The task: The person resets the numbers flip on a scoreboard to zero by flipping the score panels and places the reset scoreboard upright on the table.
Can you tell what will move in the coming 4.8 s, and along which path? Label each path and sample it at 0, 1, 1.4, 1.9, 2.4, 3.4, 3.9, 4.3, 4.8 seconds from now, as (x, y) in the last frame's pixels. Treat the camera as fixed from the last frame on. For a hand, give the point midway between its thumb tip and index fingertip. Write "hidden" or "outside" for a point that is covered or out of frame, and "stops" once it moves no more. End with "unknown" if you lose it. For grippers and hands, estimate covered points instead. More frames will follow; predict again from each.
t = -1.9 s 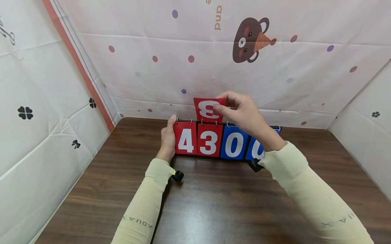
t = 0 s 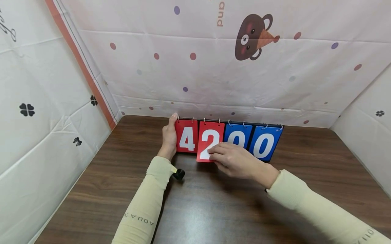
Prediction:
right hand: (213, 164) (216, 163) (218, 163) (213, 161) (207, 150) (206, 107) (199, 108) (202, 113) (205, 120)

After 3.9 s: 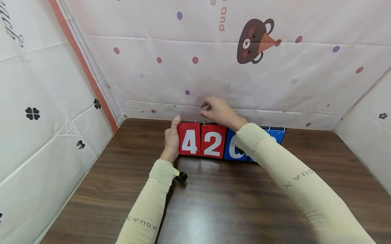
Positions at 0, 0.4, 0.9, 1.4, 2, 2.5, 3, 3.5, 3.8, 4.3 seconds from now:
right hand: (201, 110) (204, 116) (207, 123) (210, 123) (213, 124) (212, 127) (212, 124) (212, 124) (214, 123) (214, 113)

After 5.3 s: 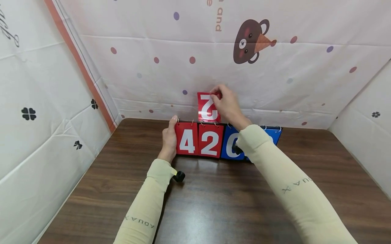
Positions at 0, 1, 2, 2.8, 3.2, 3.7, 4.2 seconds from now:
red flip card with white 1 (2 on reverse): (208, 107) (211, 104) (207, 132) (208, 133) (209, 138) (209, 143) (210, 144)
right hand: (212, 94) (217, 89) (208, 146) (211, 148) (211, 156) (210, 168) (211, 166)

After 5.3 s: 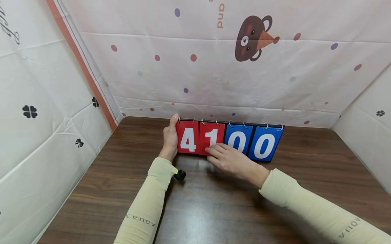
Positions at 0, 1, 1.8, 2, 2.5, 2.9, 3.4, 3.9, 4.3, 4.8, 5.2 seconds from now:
right hand: (213, 163) (210, 119) (209, 109) (207, 109) (206, 117) unknown

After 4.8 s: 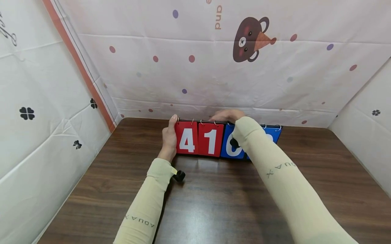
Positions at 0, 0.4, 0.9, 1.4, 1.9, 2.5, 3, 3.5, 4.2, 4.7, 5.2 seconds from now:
red flip card with white 0 (1 on reverse): hidden (208, 118) (210, 112) (211, 108) (212, 102) (208, 111) (204, 136) (206, 140) (209, 143) stops

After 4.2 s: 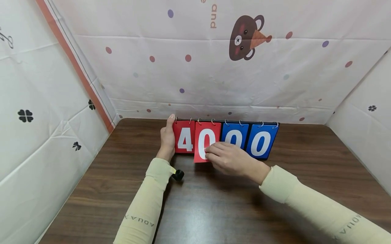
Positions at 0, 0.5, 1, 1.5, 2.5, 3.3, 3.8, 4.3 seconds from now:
right hand: (209, 162) (211, 161) (212, 159) (208, 158) (189, 111) (185, 119) stops

